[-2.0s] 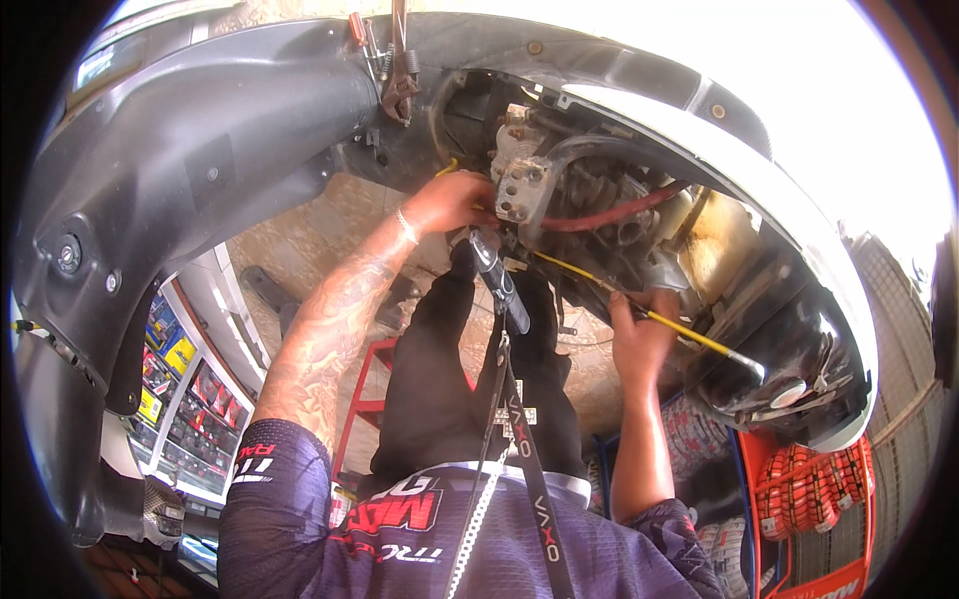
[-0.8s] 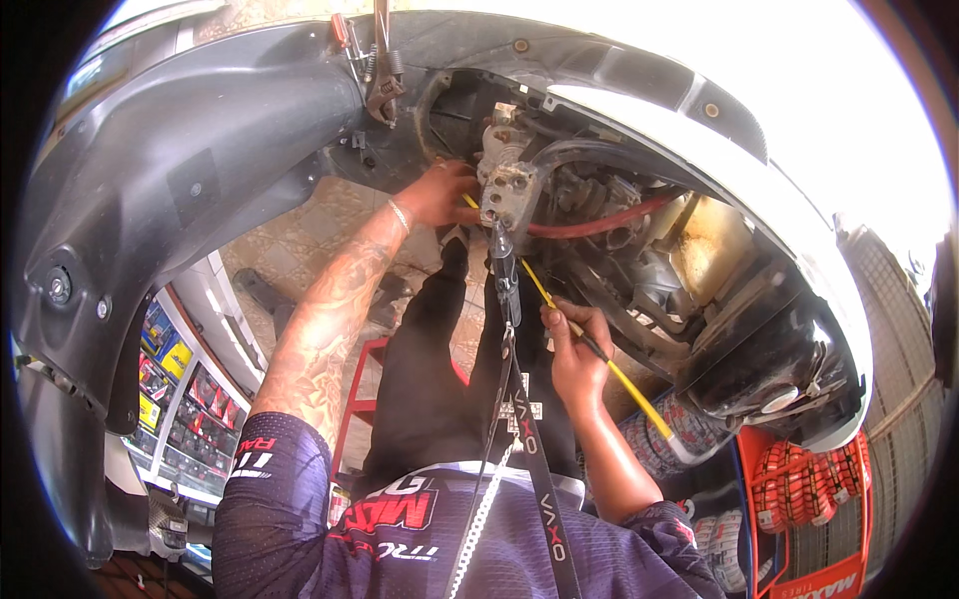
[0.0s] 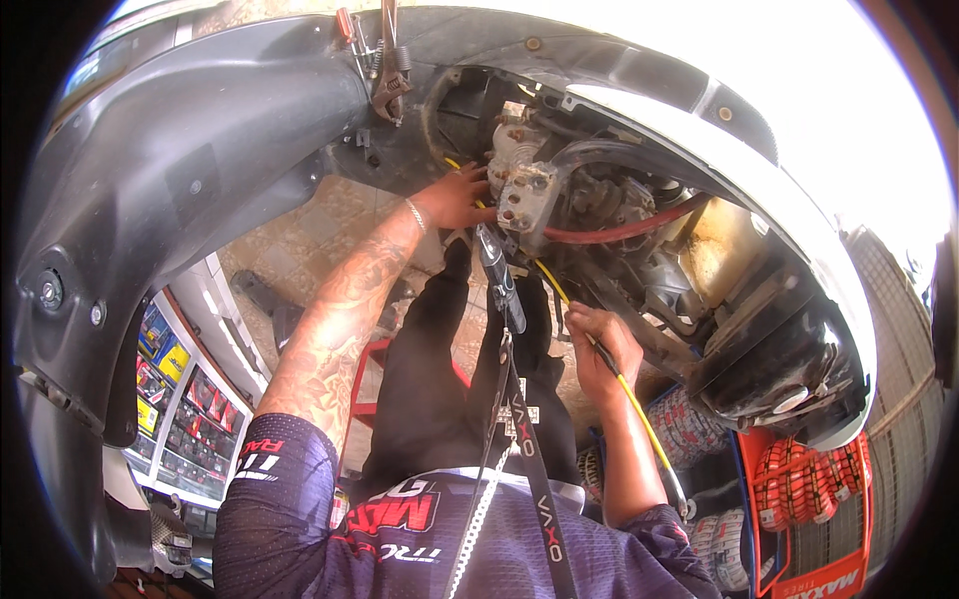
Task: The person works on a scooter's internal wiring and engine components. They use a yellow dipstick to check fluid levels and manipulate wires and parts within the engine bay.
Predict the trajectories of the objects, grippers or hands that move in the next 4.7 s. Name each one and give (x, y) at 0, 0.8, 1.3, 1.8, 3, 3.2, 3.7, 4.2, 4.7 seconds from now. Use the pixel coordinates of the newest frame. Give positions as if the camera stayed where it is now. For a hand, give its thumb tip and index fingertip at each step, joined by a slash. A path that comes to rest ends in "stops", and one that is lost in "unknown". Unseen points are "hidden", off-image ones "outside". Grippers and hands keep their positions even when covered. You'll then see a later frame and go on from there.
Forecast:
yellow throttle cable with bent metal end: (602, 350) (628, 330) (623, 337) (625, 337) (630, 346) (631, 351) (633, 349) (634, 355) (632, 364)
left hand: (494, 216)/(497, 192) (495, 211)/(501, 183) (488, 209)/(491, 169) (469, 192)/(465, 163) (467, 177)/(468, 171) (467, 176)/(466, 170) (467, 176)/(468, 168) (466, 177)/(464, 164) (451, 171)/(462, 165)
right hand: (575, 325)/(580, 321) (593, 313)/(601, 307) (586, 314)/(597, 311) (588, 317)/(599, 316) stops

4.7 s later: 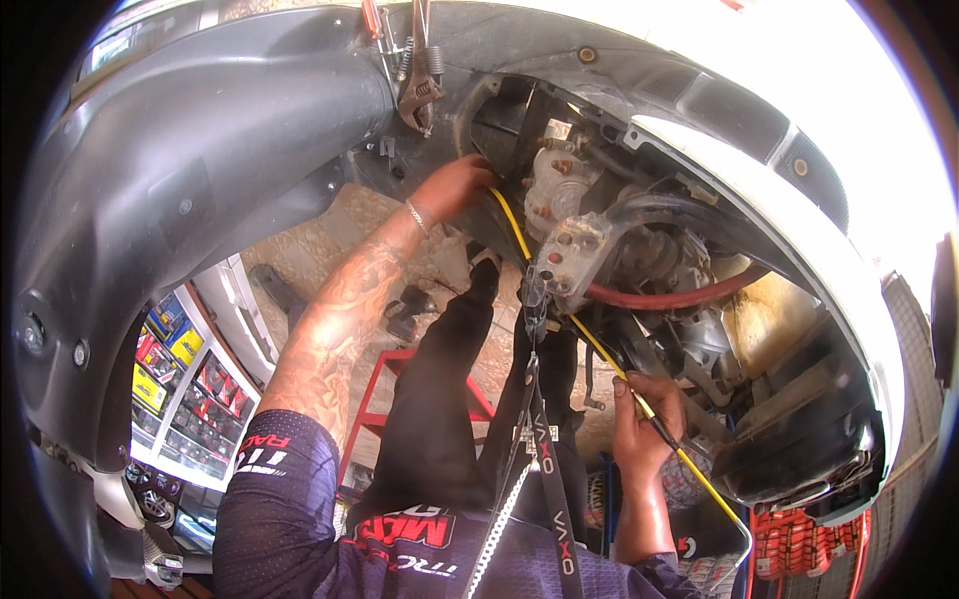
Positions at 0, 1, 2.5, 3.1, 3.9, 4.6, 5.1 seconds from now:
yellow throttle cable with bent metal end: (656, 424) (636, 378) (652, 392) stops
left hand: (483, 190)/(496, 184) (486, 200)/(492, 169) (424, 405)/(380, 352) (660, 467)/(681, 436) (798, 428)/(810, 388) (886, 372)/(877, 337) (907, 326)/(883, 296)
right hand: (621, 386)/(633, 381) (644, 389)/(618, 373) (668, 497)/(676, 481) (702, 509)/(704, 499) (756, 477)/(753, 471) unknown

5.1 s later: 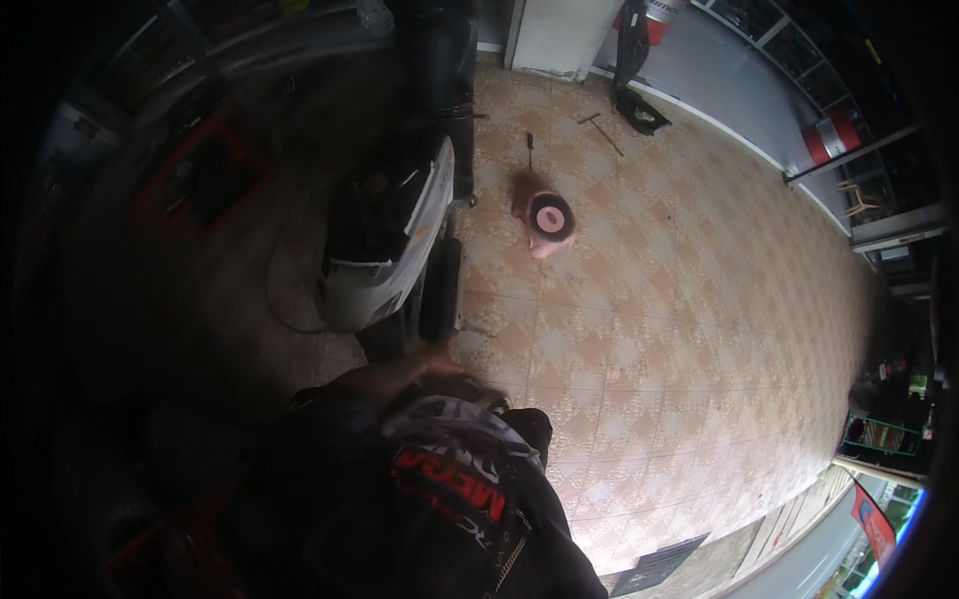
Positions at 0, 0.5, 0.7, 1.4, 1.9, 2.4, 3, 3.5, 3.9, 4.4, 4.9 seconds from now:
yellow throttle cable with bent metal end: (367, 161) (367, 161) (367, 161) (367, 161) (367, 161) hidden hidden hidden (362, 129) (369, 129) (363, 135)
left hand: (462, 375)/(453, 337) (495, 330)/(466, 299) (521, 305)/(487, 279) (501, 261)/(466, 263) (499, 228)/(470, 251) (511, 179)/(481, 200) (523, 205)/(495, 229) (522, 213)/(499, 239) (487, 203)/(466, 221) (483, 208)/(462, 218) (476, 201)/(459, 211)
right hand: (535, 511)/(532, 513) (689, 364)/(686, 368) (711, 253)/(713, 261) (658, 233)/(656, 238) (579, 135)/(581, 138) (355, 84)/(352, 90) (350, 109)/(342, 109) (371, 163)/(360, 162) (369, 142)/(364, 145) (373, 134)/(369, 139) (372, 143)/(364, 142)

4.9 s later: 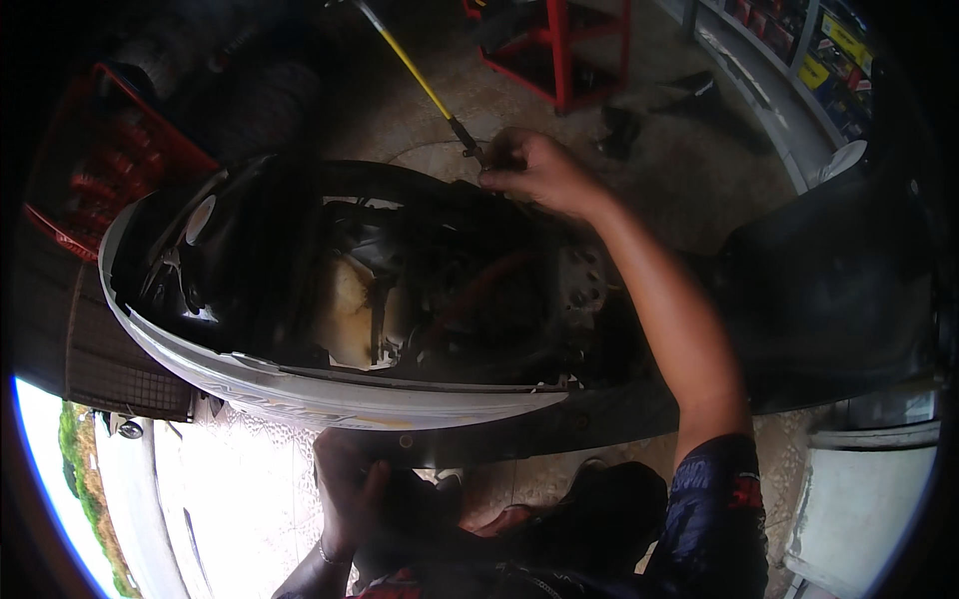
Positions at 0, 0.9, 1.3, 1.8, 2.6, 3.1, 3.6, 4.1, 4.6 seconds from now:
yellow throttle cable with bent metal end: (469, 144) (485, 124) (471, 132) (452, 154) (446, 175) (301, 226) (308, 333) (332, 337) (350, 366)
left hand: (382, 468)/(343, 430) (395, 461)/(347, 418) (399, 464)/(348, 418) (399, 464)/(347, 419) (398, 462)/(342, 417) (398, 462)/(336, 416) (373, 468)/(280, 418) (381, 332)/(345, 271) (371, 286)/(370, 278)
right hand: (483, 185)/(486, 167) (480, 145)/(492, 142) (478, 156)/(470, 147) (473, 180)/(465, 168) (454, 195)/(460, 175) (323, 223)/(331, 201) (329, 330)/(324, 321) (309, 287)/(315, 273) (315, 264)/(320, 238)

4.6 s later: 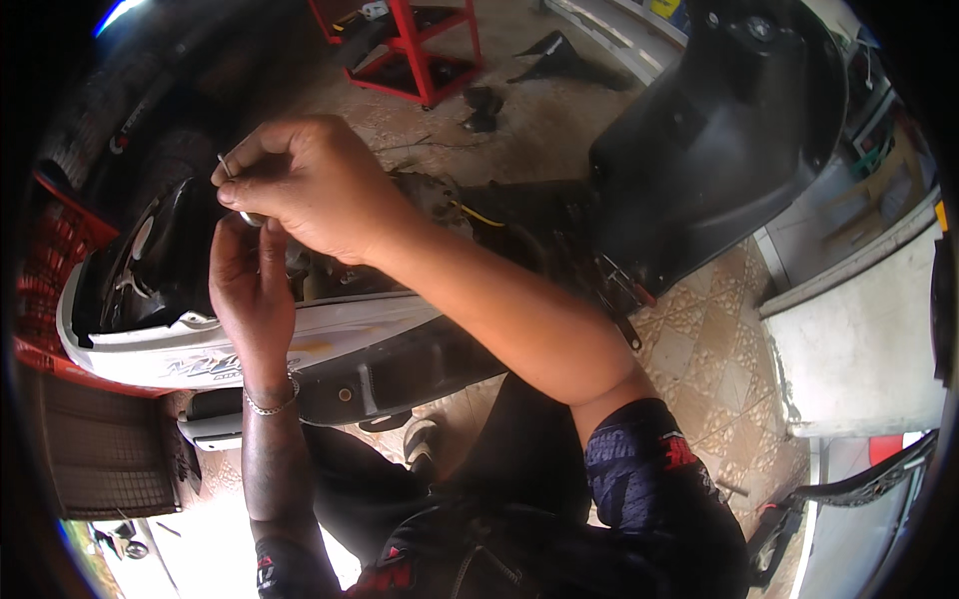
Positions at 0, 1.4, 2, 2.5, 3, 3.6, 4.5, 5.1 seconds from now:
yellow throttle cable with bent metal end: (252, 219) (329, 190) (334, 189) (317, 191) (319, 190) (267, 219) (315, 209) (317, 206)
small metal carburetor cap with rubber boot: hidden hidden (616, 273) (627, 238) (336, 88) (199, 141) (380, 117) (383, 104)
left hand: (271, 222)/(270, 219) (268, 231)/(268, 217) (272, 229)/(274, 216) (278, 234)/(274, 220) (276, 225)/(279, 211) (276, 221)/(291, 210) (312, 224)/(314, 200) (316, 219)/(321, 194)
right hand: (231, 198)/(233, 184) (605, 277)/(615, 276) (624, 276)/(618, 262) (625, 242)/(631, 242) (322, 109)/(327, 86) (191, 185)/(187, 140) (404, 111)/(374, 84) (418, 69)/(383, 68)

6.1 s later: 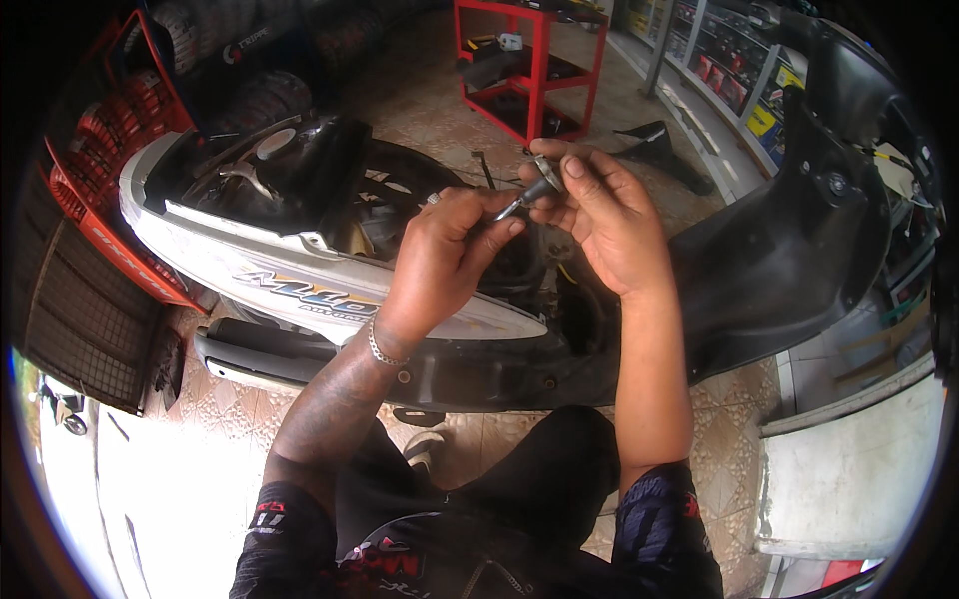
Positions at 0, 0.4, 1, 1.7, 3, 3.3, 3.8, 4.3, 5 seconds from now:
yellow throttle cable with bent metal end: (505, 213) (512, 221) (502, 233) (512, 245) (505, 265) (513, 269) (524, 271) (530, 266) (520, 269)
small metal carburetor cap with rubber boot: (544, 180) (542, 187) (538, 224) (558, 225) (528, 256) (542, 248) (546, 249) (559, 244) (544, 248)
left hand: (511, 226)/(505, 207) (518, 241)/(512, 220) (513, 249)/(512, 232) (527, 266)/(522, 233) (505, 283)/(509, 265) (522, 288)/(520, 267) (525, 284)/(525, 267) (528, 283)/(524, 264) (517, 283)/(518, 252)
right hand: (574, 158)/(540, 147) (562, 168)/(535, 153) (563, 226)/(545, 186) (590, 219)/(560, 190) (545, 260)/(539, 230) (570, 244)/(553, 236) (570, 244)/(559, 238) (585, 237)/(574, 244) (566, 244)/(567, 233)

